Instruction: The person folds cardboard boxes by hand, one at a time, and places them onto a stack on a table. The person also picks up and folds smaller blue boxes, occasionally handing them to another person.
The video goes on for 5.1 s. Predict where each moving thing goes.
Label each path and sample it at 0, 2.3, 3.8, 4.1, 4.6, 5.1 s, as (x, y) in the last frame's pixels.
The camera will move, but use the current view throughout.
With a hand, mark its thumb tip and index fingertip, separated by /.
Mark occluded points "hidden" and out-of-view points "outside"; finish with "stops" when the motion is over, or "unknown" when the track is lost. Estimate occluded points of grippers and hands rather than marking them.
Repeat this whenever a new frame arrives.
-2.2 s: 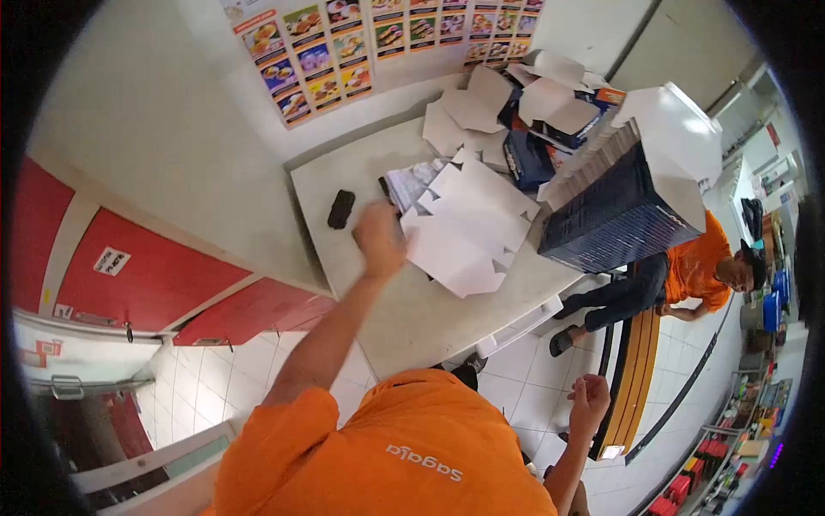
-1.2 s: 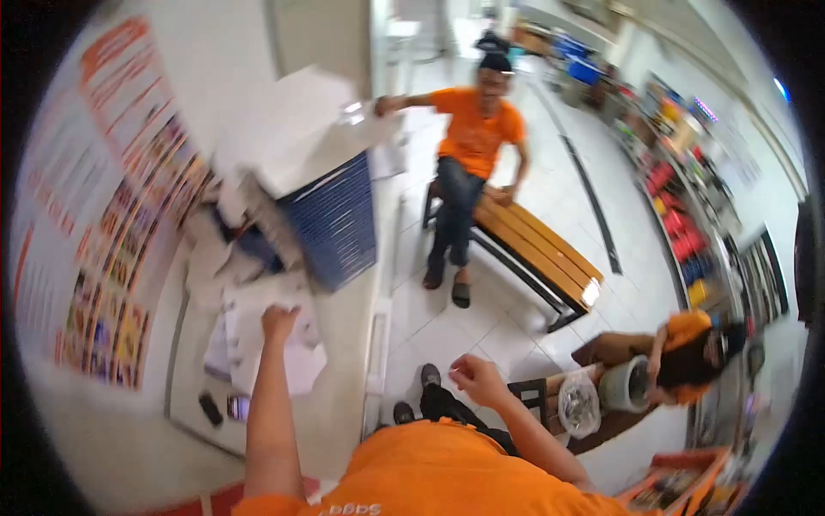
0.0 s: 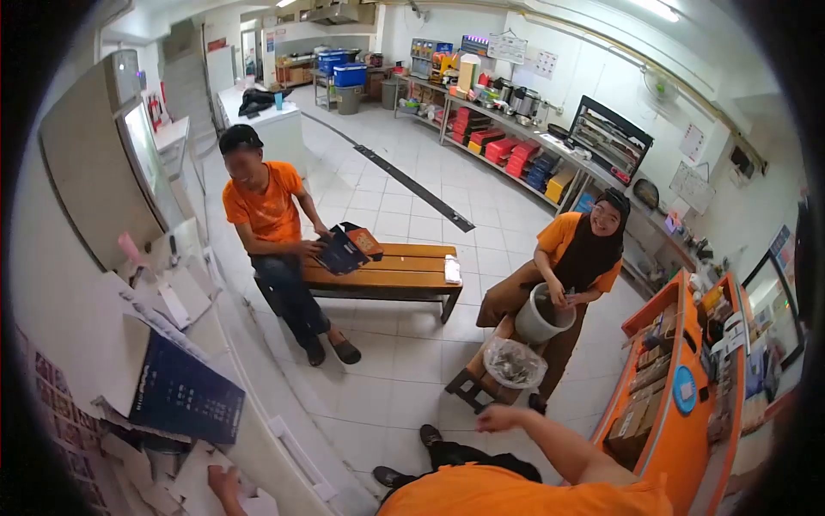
blue and orange cardboard box with white inside: (222, 488) hidden (297, 322) (309, 329) (357, 359) (366, 421)

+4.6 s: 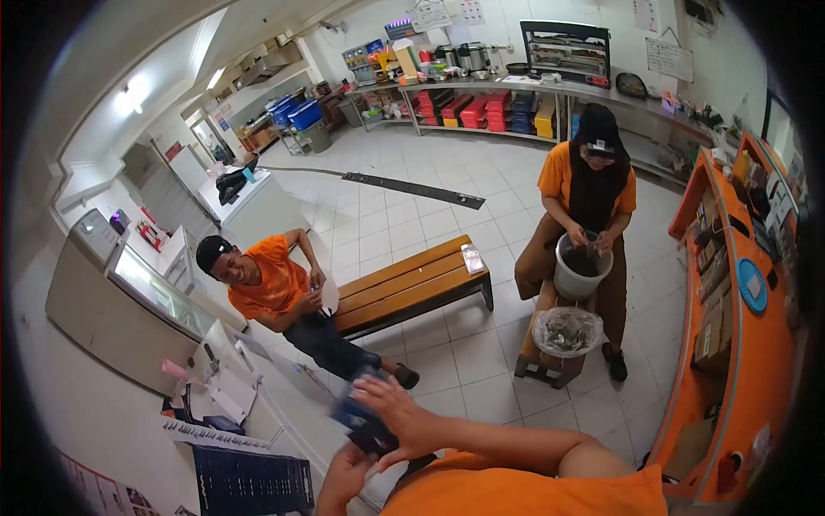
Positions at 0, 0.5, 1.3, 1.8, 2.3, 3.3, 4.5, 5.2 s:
blue and orange cardboard box with white inside: (366, 418) (398, 470) (347, 438) (332, 453) (336, 458) (365, 473) (225, 442) (164, 471)
left hand: (372, 449)/(369, 432) (397, 471)/(395, 471) (343, 456)/(358, 428) (329, 456)/(331, 442) (336, 457)/(344, 450) (353, 477)/(338, 459) outside (198, 514)/(188, 509)
right hand: (371, 432)/(362, 401) (413, 464)/(411, 451) (369, 424)/(355, 413) (354, 458)/(333, 445) (355, 461)/(334, 446) (366, 468)/(357, 456) (204, 441)/(191, 418) (180, 435)/(178, 427)

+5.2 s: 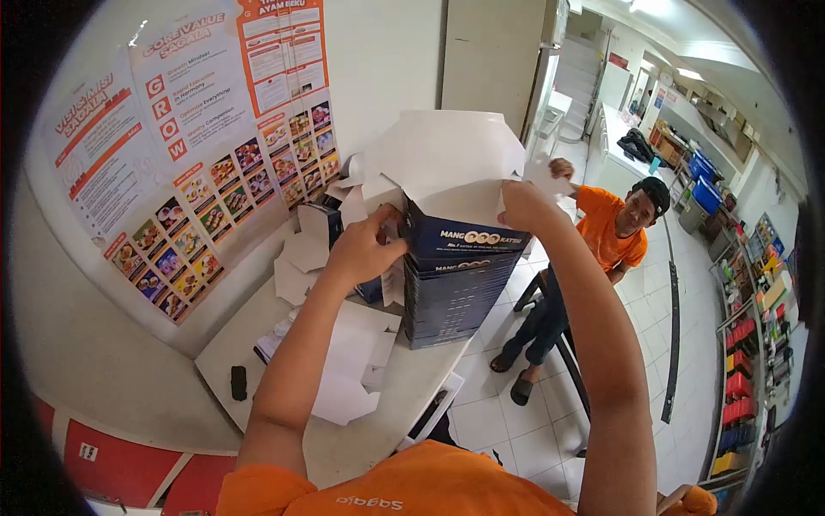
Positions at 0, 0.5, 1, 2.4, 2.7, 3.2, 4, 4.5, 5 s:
blue and orange cardboard box with white inside: (454, 187) (455, 200) (452, 206) stops
blue and orange cardboard box with white inside: (348, 359) (348, 359) (348, 359) (656, 446) (668, 458) (657, 470) (585, 477) (631, 473) (640, 482)
left hand: (404, 242)/(395, 219) (400, 261)/(420, 244) (393, 309)/(377, 289) (586, 413)/(591, 403) (602, 431)/(606, 427) (569, 444)/(578, 445) (538, 473)/(537, 469) (550, 477)/(555, 476) (583, 429)/(579, 441)
right hand: (505, 207)/(510, 201) (503, 206)/(504, 203) (496, 206)/(500, 207) (561, 460)/(581, 461) (589, 461)/(598, 464) (594, 465)/(632, 465) (546, 480)/(545, 482) (605, 483)/(618, 487) (577, 487)/(597, 473)

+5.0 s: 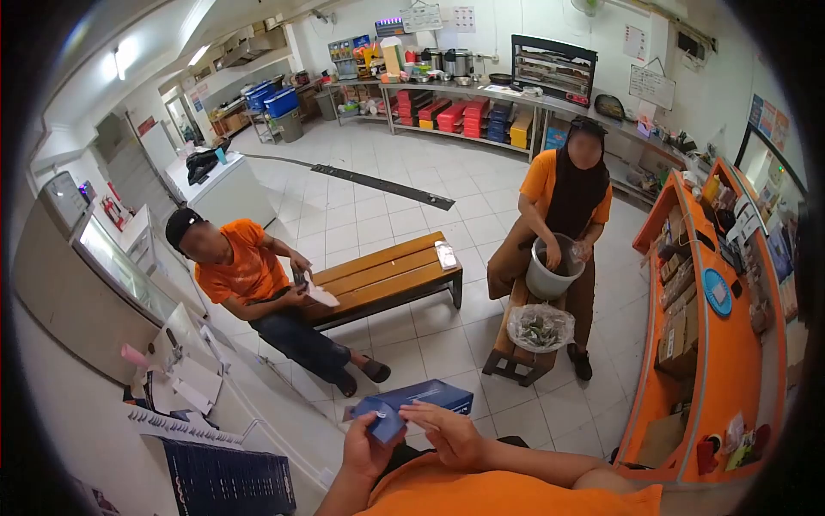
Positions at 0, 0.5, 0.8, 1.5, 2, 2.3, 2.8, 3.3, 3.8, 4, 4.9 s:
blue and orange cardboard box with white inside: (406, 408) (358, 426) (359, 426) (361, 407) (412, 450) (422, 450) (405, 439) (375, 432) (272, 359) (119, 390) (154, 432)
left hand: (361, 405)/(383, 399) (360, 419)/(382, 405) (361, 418)/(378, 407) (361, 416)/(358, 405) (384, 454)/(364, 431) (407, 463)/(374, 440) (392, 494)/(347, 481) (395, 493)/(371, 486) outside outside outside/(155, 514)
right hand: (419, 435)/(404, 417) (396, 445)/(383, 425) (399, 445)/(386, 423) (395, 436)/(380, 408) (419, 423)/(412, 408) (410, 445)/(398, 429) (425, 452)/(408, 432) (387, 419)/(385, 401) (211, 395)/(203, 382) (126, 430)/(120, 402) (143, 424)/(142, 417)

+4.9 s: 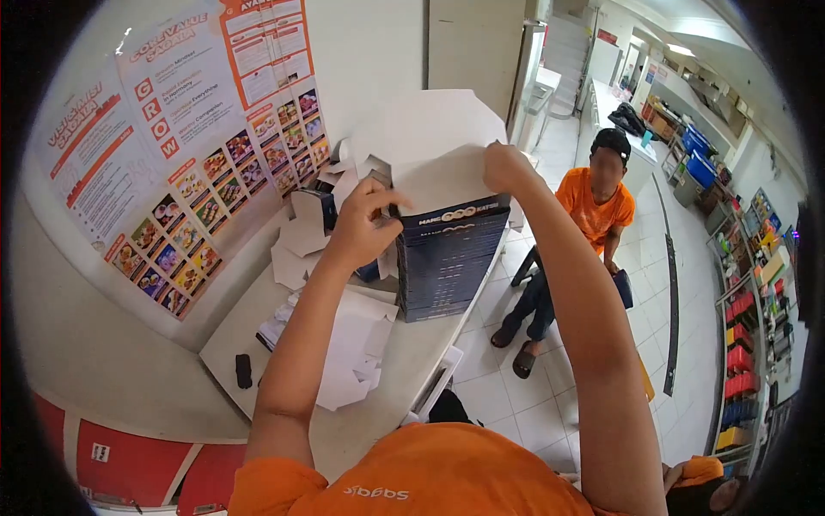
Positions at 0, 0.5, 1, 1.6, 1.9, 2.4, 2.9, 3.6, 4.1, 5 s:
blue and orange cardboard box with white inside: (351, 346) (351, 346) (344, 345) (572, 390) (556, 384) (562, 389) (537, 484) (551, 467) (578, 462) (558, 404)
left hand: (394, 217)/(408, 191) (394, 299)/(376, 274) (362, 339)/(352, 339) (506, 355)/(513, 353) (512, 358)/(515, 360) (519, 384)/(525, 381) (499, 439)/(499, 435) (517, 438)/(514, 434) (515, 475)/(518, 473) (521, 390)/(530, 399)
right hand: (491, 170)/(493, 167) (482, 166)/(494, 166) (540, 332)/(549, 325) (493, 426)/(516, 417) (531, 391)/(543, 392) (532, 398)/(550, 386) (527, 458)/(536, 454) unknown

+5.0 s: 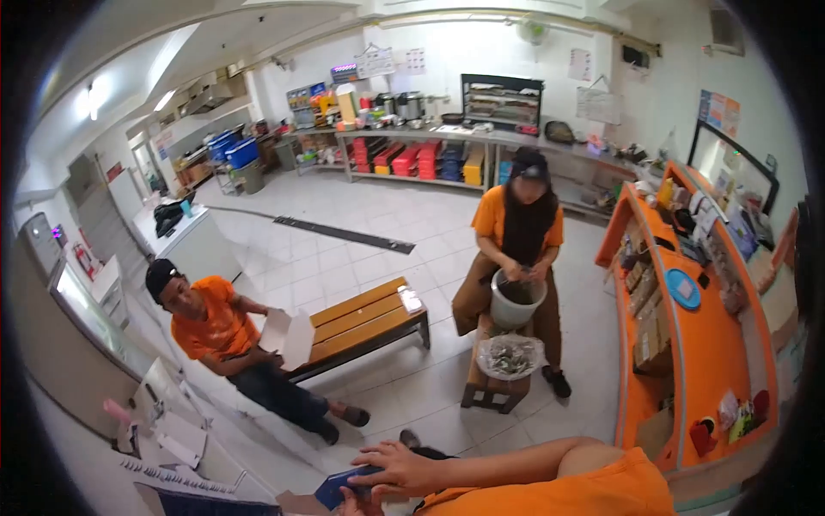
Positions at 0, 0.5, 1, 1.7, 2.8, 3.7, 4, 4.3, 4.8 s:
blue and orange cardboard box with white inside: (340, 488) (327, 481) (315, 465) (359, 487) (189, 463) (129, 513) outside (137, 515) hidden
left hand: (343, 488)/(354, 479) (334, 478)/(343, 470) (322, 459)/(323, 452) (344, 490)/(325, 473) outside unknown
right hand: (375, 491)/(351, 479) (348, 474)/(325, 462) (339, 462)/(315, 445) (358, 482)/(348, 469) (173, 468)/(158, 444) (140, 472)/(135, 463) (138, 472)/(140, 466) (143, 484)/(140, 476) outside/(141, 508)

